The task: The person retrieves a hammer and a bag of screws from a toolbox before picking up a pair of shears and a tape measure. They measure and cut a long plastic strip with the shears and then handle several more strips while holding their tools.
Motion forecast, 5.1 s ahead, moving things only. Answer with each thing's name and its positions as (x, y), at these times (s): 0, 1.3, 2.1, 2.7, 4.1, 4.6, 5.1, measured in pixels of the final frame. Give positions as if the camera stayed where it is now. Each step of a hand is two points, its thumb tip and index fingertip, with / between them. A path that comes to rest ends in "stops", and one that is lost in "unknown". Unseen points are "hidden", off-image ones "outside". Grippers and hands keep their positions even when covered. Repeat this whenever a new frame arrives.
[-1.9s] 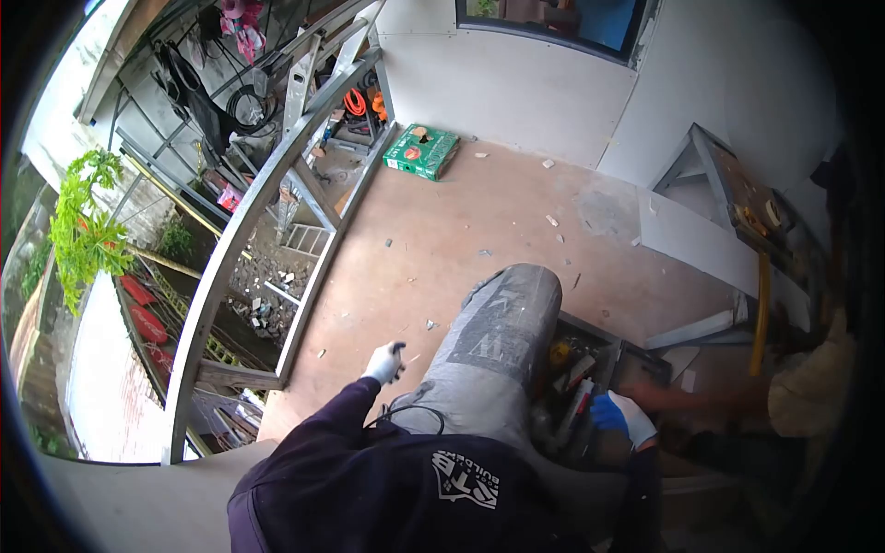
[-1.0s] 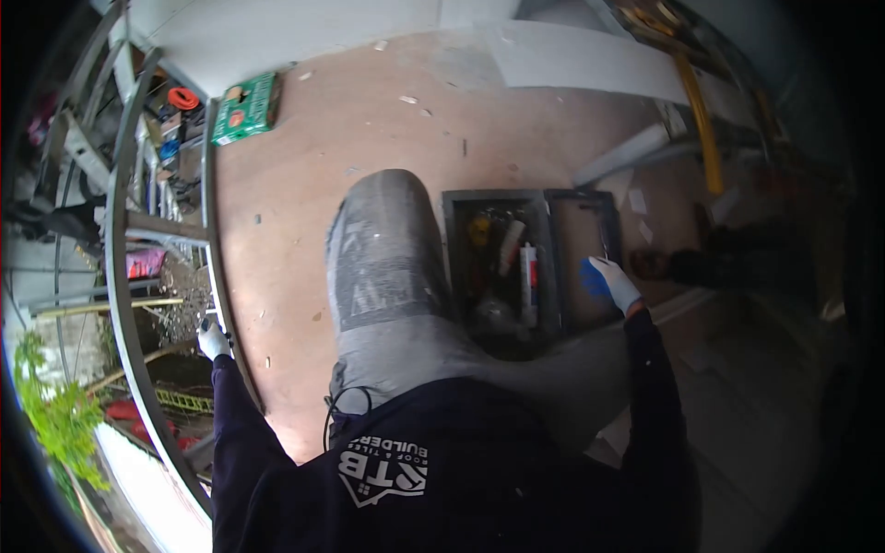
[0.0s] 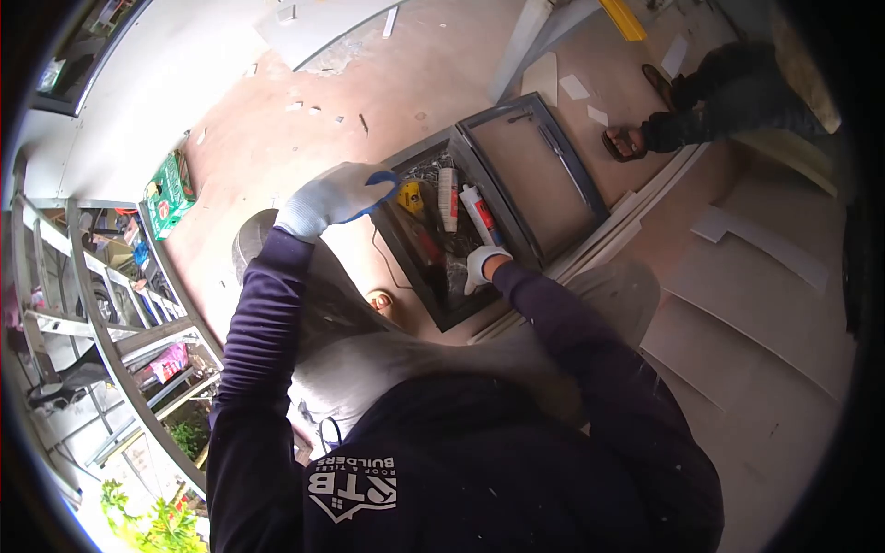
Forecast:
clear plastic bag of screws: (460, 278) (451, 250) (467, 142) (471, 138) (459, 103) (441, 95) (441, 98)
left hand: (390, 183)/(387, 180) (438, 196)/(428, 196) (431, 108)/(431, 86) (435, 107)/(441, 86) (405, 92)/(429, 78) (402, 94)/(417, 79) (429, 104)/(431, 88)
right hand: (464, 284)/(477, 268) (469, 233)/(465, 229) (510, 125)/(501, 88) (520, 112)/(505, 100) (512, 106)/(519, 76) (494, 125)/(505, 76) (471, 142)/(481, 103)

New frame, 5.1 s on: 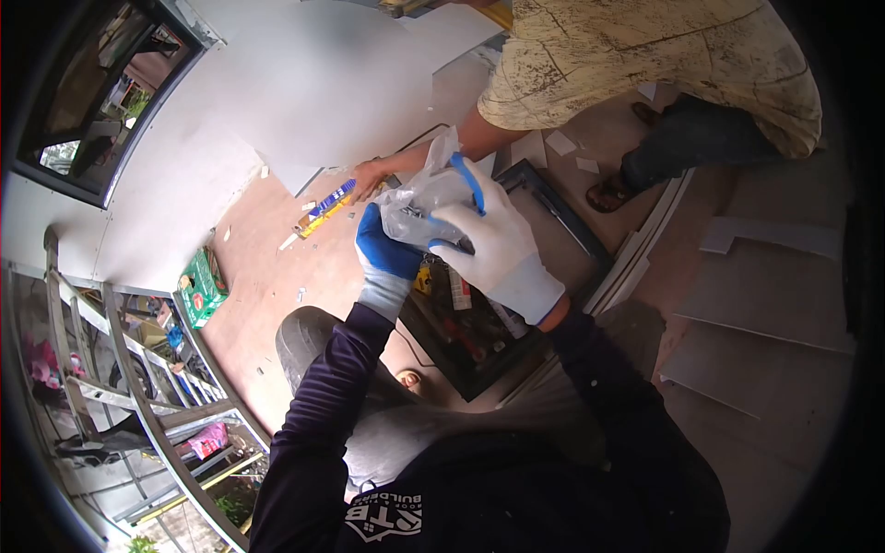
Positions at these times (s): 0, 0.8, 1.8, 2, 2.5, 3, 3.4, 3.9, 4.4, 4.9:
clear plastic bag of screws: (422, 205) (468, 241) (352, 274) (360, 274) (381, 265) (377, 262) (371, 275) (364, 277) (388, 274) (448, 280)
open grey toolbox: (495, 293) (495, 293) (489, 276) (487, 272) (488, 268) (481, 269) (479, 248) stops
left hand: (413, 212)/(413, 195) (450, 239)/(449, 203) (379, 243)/(372, 248) (382, 245)/(374, 252) (390, 237)/(385, 236) (375, 219)/(376, 204) (400, 220)/(392, 232) (377, 225)/(377, 221) (393, 220)/(410, 213) (455, 236)/(466, 233)
right hand: (444, 247)/(445, 213) (474, 227)/(465, 216) (500, 284)/(509, 257) (496, 281)/(508, 249) (483, 277)/(496, 248) (559, 212)/(565, 216) (590, 195)/(592, 203) (498, 258)/(508, 258) (489, 240)/(488, 236) (450, 293)/(442, 271)

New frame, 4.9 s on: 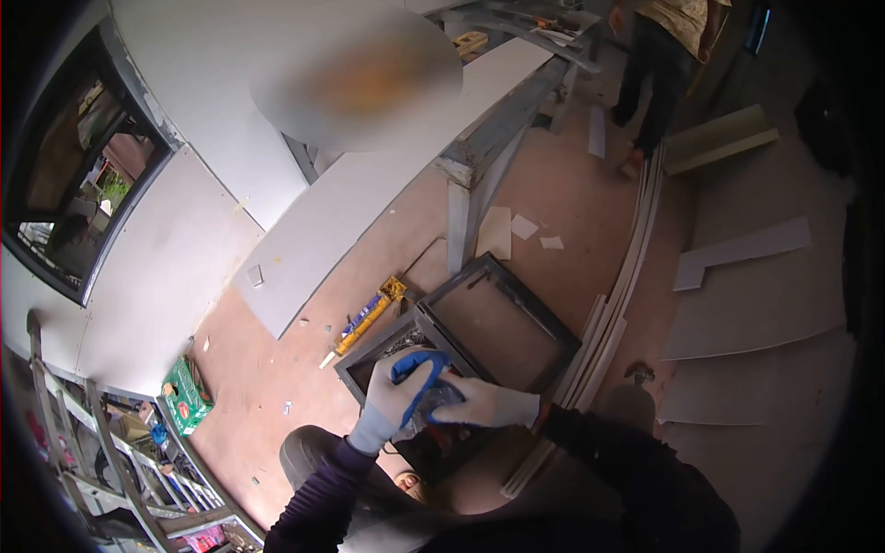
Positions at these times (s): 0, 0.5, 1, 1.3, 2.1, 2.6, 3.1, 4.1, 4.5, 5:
clear plastic bag of screws: (434, 402) (419, 415) hidden hidden hidden hidden hidden hidden hidden hidden
hammer with black and orange handle: hidden hidden hidden hidden (412, 44) (333, 46) (628, 468) hidden outside outside
left hand: (435, 365)/(444, 359) (429, 376)/(435, 361) (359, 99)/(369, 103) (394, 57)/(372, 59) (402, 61)/(381, 62) (311, 68)/(298, 64) outside unknown
right hand: (438, 414)/(426, 391) (479, 106)/(502, 94) (494, 115)/(518, 127) (496, 113)/(521, 120) (497, 100)/(520, 116) (500, 104)/(524, 115) (598, 231)/(575, 251) unknown

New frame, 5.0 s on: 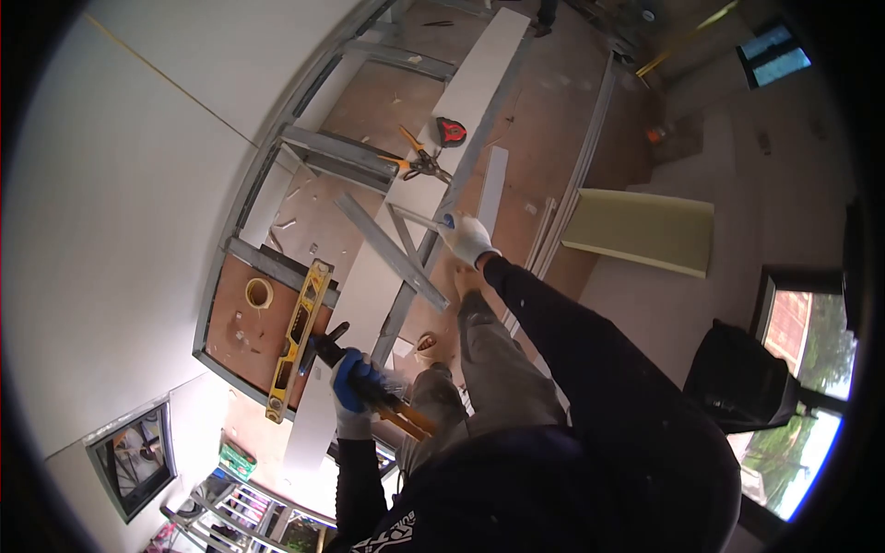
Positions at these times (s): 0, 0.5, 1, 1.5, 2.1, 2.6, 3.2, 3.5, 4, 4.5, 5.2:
hammer with black and orange handle: (371, 387) (427, 302) (432, 242) (437, 224) (427, 235) (417, 229) (415, 282) (400, 345) (381, 432) (401, 478) (420, 473)
orange-handled shears: (422, 162) (422, 162) (411, 167) (411, 200) (407, 225) (402, 222) (398, 270) (378, 333) (367, 419) (398, 474) (415, 474)
red and black tape measure: (449, 131) (449, 131) (449, 131) (449, 131) (442, 127) (434, 142) (419, 210) (414, 262) (398, 338) (409, 402) (391, 440)
left hand: (349, 356)/(356, 358) (395, 285)/(402, 276) (396, 222)/(412, 216) (381, 216)/(401, 200) (388, 219)/(401, 216) (382, 216)/(390, 209) (373, 268)/(383, 256) (348, 344)/(361, 316) (344, 435)/(348, 404) (380, 498)/(369, 465) (404, 495)/(396, 468)
right hand: (440, 227)/(450, 221) (430, 179)/(439, 159) (434, 172)/(431, 172) (444, 193)/(433, 189) (432, 134)/(441, 111) (420, 141)/(424, 131) (403, 211)/(399, 202) (398, 270)/(394, 254) (368, 346)/(373, 333) (381, 418)/(389, 410) (314, 363)/(301, 357)

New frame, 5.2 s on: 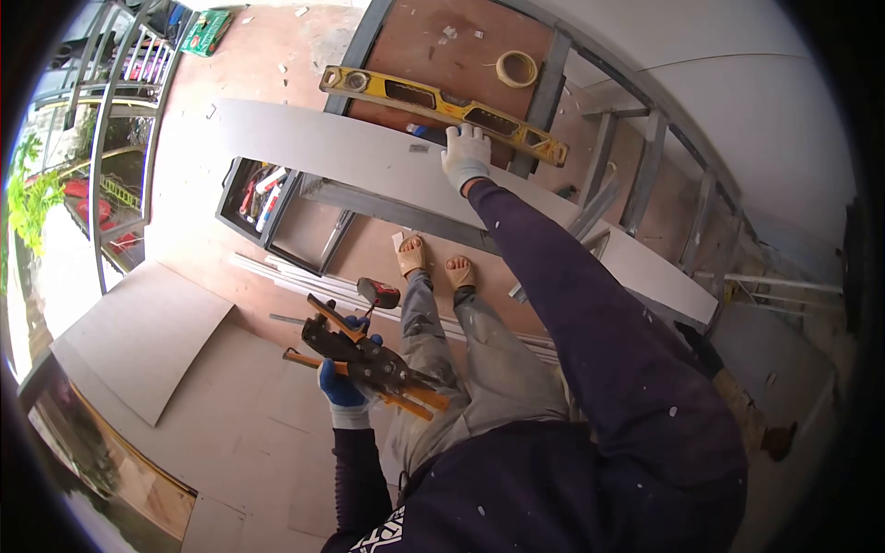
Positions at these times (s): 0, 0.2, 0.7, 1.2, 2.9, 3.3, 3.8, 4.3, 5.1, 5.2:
hammer with black and orange handle: (371, 368) (380, 357) (403, 317) (431, 268) (445, 437) outside outside (318, 523) (274, 527) (270, 526)
orange-handled shears: (368, 362) (379, 348) (401, 310) (446, 262) hidden outside outside (314, 520) (267, 522) (263, 522)
red and black tape measure: (379, 293) (385, 281) (414, 235) (492, 265) hidden outside outside (304, 529) (246, 531) (237, 526)
blue and black utility knife: (431, 134) (433, 133) (452, 196) (467, 301) hidden outside outside (320, 520) (281, 519) (276, 517)
left hand: (323, 359)/(348, 319) (341, 345)/(366, 308) (361, 297)/(394, 267) (419, 291)/(443, 282) (402, 458)/(404, 430) outside outside (293, 534)/(287, 512) (256, 526)/(251, 508) (252, 526)/(248, 510)
right hand: (446, 150)/(453, 130) (448, 146)/(454, 128) (459, 213)/(462, 191) (475, 333)/(483, 300) (585, 388)/(585, 387) (632, 410)/(627, 413) (606, 399)/(603, 400) (529, 425)/(529, 423) (366, 472)/(374, 464) (371, 466)/(379, 458)

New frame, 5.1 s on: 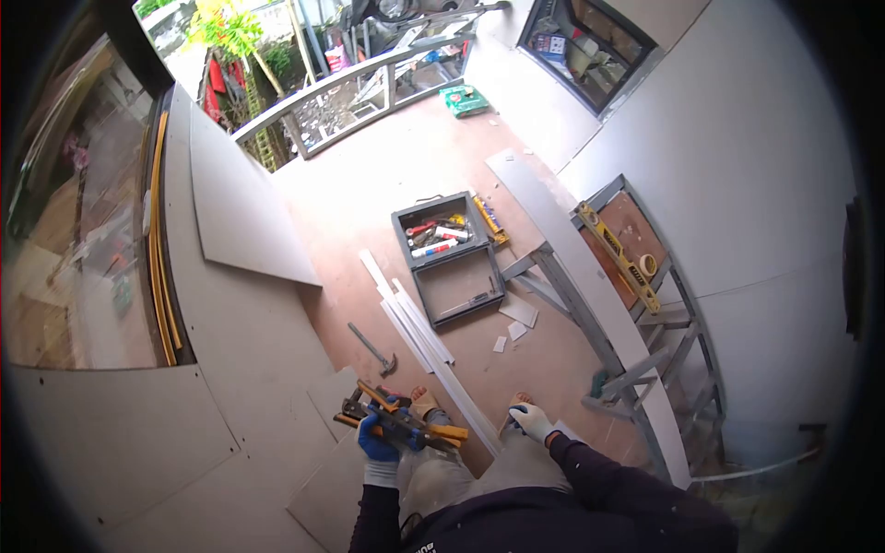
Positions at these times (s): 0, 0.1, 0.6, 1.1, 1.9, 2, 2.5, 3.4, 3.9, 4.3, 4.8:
clear plastic bag of screws: hidden hidden hidden hidden hidden hidden hidden (416, 389) (448, 388) hidden hidden
hammer with black and orange handle: (401, 426) (396, 423) (392, 403) (434, 358) (505, 300) (513, 297) (466, 330) (423, 366) (457, 365) (474, 377) (471, 393)
orange-handled shears: (397, 418) (392, 415) (385, 398) (430, 353) (502, 294) (508, 291) (462, 326) (423, 364) (458, 363) (475, 378) (471, 394)
red and black tape measure: (397, 402) (392, 391) (390, 375) (450, 318) (517, 261) (524, 260) (478, 296) (444, 337) (480, 334) (498, 348) (486, 370)
blue and black utility knife: (391, 430) (388, 426) hidden hidden hidden hidden (457, 332) (413, 362) (450, 361) (468, 376) (463, 390)
left hand: (371, 417)/(384, 397) (362, 416)/(377, 398) (353, 393)/(373, 372) (395, 348)/(412, 330) (476, 275)/(486, 267) (481, 271)/(496, 266) (440, 312)/(441, 298) (404, 344)/(415, 334) (444, 340)/(456, 336) (464, 356)/(470, 351) (460, 374)/(463, 371)
right hand: (514, 410)/(512, 412) (523, 403)/(522, 406) (565, 369)/(558, 378) (573, 316)/(569, 322) (581, 316)/(576, 321) (581, 320)/(578, 325) (594, 376)/(590, 381) (558, 473)/(552, 478) (541, 477)/(535, 482) (514, 448)/(510, 449) (492, 418)/(492, 421)

